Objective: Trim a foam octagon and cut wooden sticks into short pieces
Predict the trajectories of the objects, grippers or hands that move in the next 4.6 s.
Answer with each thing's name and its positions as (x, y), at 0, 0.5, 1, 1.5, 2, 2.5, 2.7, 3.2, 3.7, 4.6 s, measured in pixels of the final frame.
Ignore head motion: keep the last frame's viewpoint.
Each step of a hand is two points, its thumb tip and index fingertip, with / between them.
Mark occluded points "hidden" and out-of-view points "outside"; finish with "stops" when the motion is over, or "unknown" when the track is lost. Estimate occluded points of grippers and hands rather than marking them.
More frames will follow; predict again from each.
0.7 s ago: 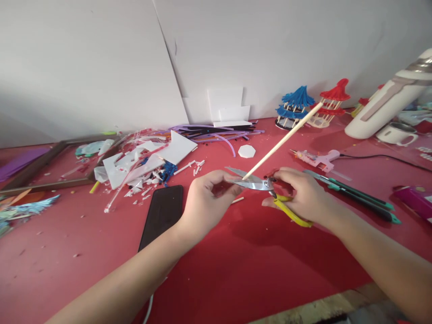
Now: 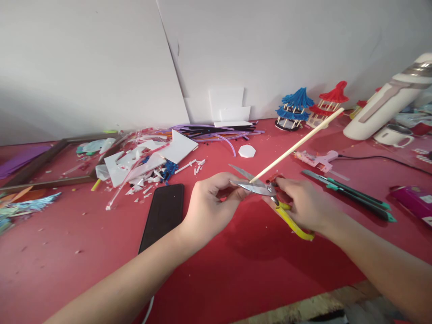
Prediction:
yellow and red handled scissors: (274, 196) (273, 195) (276, 197) (278, 199) (277, 198) (277, 199) (276, 197) (272, 196) (275, 199) (275, 183)
long wooden stick: (295, 147) (311, 151) (324, 155) (341, 163) (338, 155) (338, 158) (316, 149) (314, 151) (327, 152) (214, 160)
left hand: (245, 191)/(248, 193) (239, 192)/(252, 194) (233, 199)/(255, 201) (243, 195)/(257, 200) (233, 199)/(254, 198) (235, 198)/(252, 206) (245, 193)/(257, 197) (234, 194)/(250, 205) (236, 196)/(252, 209) (239, 180)/(243, 182)
right hand: (270, 201)/(277, 199) (266, 201)/(278, 194) (278, 202)/(283, 198) (277, 201)/(283, 197) (277, 200)/(280, 193) (279, 199)/(280, 195) (276, 200)/(282, 198) (268, 205)/(274, 195) (275, 205)/(276, 197) (268, 192)/(279, 192)

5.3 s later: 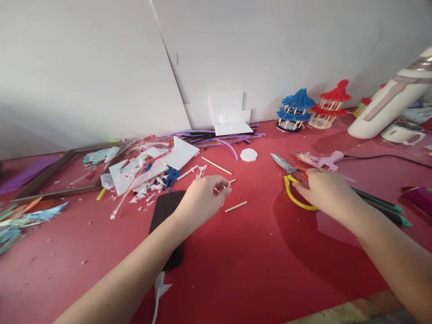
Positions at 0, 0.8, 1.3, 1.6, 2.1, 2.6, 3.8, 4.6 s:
yellow and red handled scissors: (293, 175) (284, 168) (285, 168) (285, 169) (285, 168) (285, 168) (296, 180) (296, 180)
long wooden stick: (216, 166) (216, 166) (216, 166) (216, 166) (216, 166) (216, 166) (243, 157) (226, 165)
short wooden stick piece: (236, 192) (230, 205) (230, 205) (230, 205) (230, 205) (230, 205) (230, 205) hidden
left hand: (229, 190)/(229, 192) (201, 187)/(213, 189) (205, 192)/(215, 197) (212, 192)/(221, 196) (217, 195)/(230, 195) (222, 204)/(233, 209) (240, 156)/(244, 155) (227, 185)/(224, 181)
right hand: (295, 181)/(305, 184) (284, 184)/(276, 175) (285, 185)/(277, 176) (286, 185)/(278, 177) (285, 185)/(277, 177) (286, 185)/(278, 178) (261, 203)/(253, 203) (233, 210)/(235, 214)

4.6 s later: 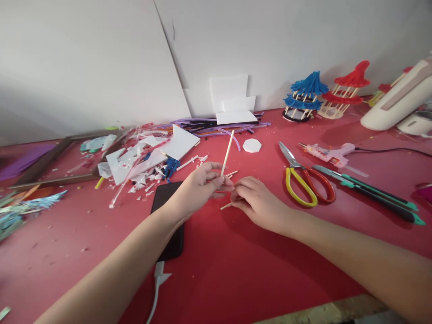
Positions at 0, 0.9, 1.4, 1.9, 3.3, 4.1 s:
long wooden stick: (227, 155) (234, 179) (228, 173) (243, 182) (226, 174) (233, 171)
short wooden stick piece: hidden (246, 194) (256, 186) (253, 200) (239, 192) (240, 191)
left hand: (227, 177)/(224, 171) (246, 196)/(242, 192) (247, 193)/(240, 190) (256, 204)/(246, 197) (248, 193)/(240, 194) (250, 199)/(242, 176)
right hand: (233, 202)/(235, 206) (250, 193)/(250, 196) (260, 184)/(257, 182) (246, 198)/(255, 202) (249, 206)/(244, 203) (250, 218)/(241, 217)

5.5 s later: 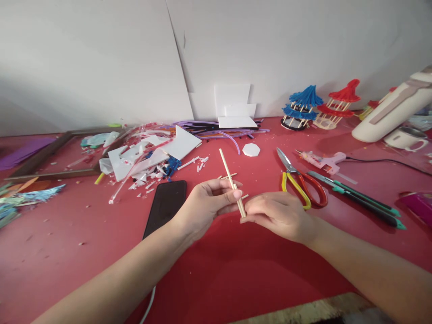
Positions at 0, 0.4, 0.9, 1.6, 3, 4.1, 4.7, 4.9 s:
yellow and red handled scissors: (297, 178) (297, 178) (297, 178) (297, 178) (301, 206) (292, 208) (311, 182) (295, 168)
long wooden stick: (232, 182) (232, 181) (231, 181) (234, 182) (245, 193) (247, 202) (276, 143) (256, 128)
left hand: (244, 193)/(238, 189) (245, 194)/(239, 190) (246, 194)/(237, 190) (248, 199)/(242, 197) (245, 209)/(244, 213) (243, 215)/(242, 218) (242, 198)/(241, 201) (229, 187)/(230, 185)
right hand: (245, 220)/(249, 221) (246, 219)/(251, 221) (247, 220)/(249, 222) (257, 203)/(253, 199) (302, 220)/(312, 202) (294, 218)/(296, 198) (298, 197)/(308, 183) (283, 181)/(298, 177)

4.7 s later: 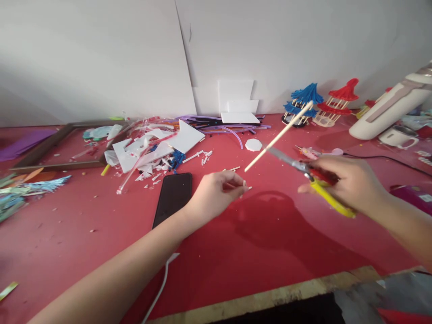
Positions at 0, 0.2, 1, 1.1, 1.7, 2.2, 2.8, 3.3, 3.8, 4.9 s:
yellow and red handled scissors: (311, 174) (296, 161) (268, 186) (266, 186) (256, 177) (266, 183) (266, 183) (264, 186) (269, 178) (270, 182)
long wooden stick: (279, 137) (260, 123) (254, 161) (251, 160) (238, 154) (254, 162) (256, 162) (254, 162) (235, 169) (232, 172)
left hand: (245, 188)/(244, 191) (233, 179)/(233, 177) (242, 180)/(247, 181) (239, 178)/(242, 182) (228, 173)/(233, 181) (233, 182)/(242, 191) (233, 184)/(241, 195) (237, 183)/(242, 193) (235, 171)/(239, 179) (230, 178)/(238, 182)
right hand: (298, 187)/(307, 174) (284, 173)/(298, 169) (263, 201)/(265, 188) (261, 199)/(268, 192) (258, 183)/(263, 185) (265, 191)/(267, 187) (267, 192)/(270, 186) (263, 196)/(265, 189) (265, 190)/(267, 187) (270, 187)/(278, 187)

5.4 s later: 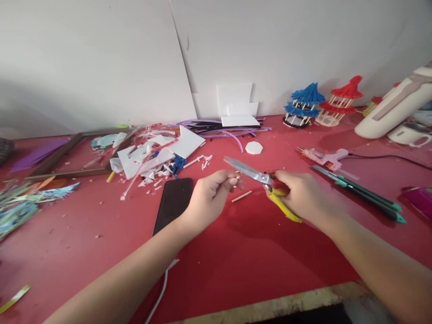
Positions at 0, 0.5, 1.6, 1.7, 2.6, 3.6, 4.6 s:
yellow and red handled scissors: (269, 183) (290, 166) (291, 159) stops
long wooden stick: (236, 178) (227, 182) (234, 201) (238, 201) (242, 191) (239, 188) hidden
green and black utility knife: (359, 190) (359, 190) (357, 190) (363, 200) (290, 205) (287, 197) (259, 193)
left hand: (234, 179)/(241, 187) (234, 172)/(229, 175) (245, 191)/(240, 199) (247, 189)/(244, 199) (240, 185)/(237, 187) (244, 186)/(241, 185) (233, 206)/(247, 200)
right hand: (269, 189)/(271, 187) (290, 173)/(302, 176) (343, 193)/(347, 192) (338, 194)/(347, 192) (265, 210)/(262, 199) (257, 207)/(260, 190) (257, 213)/(254, 193)

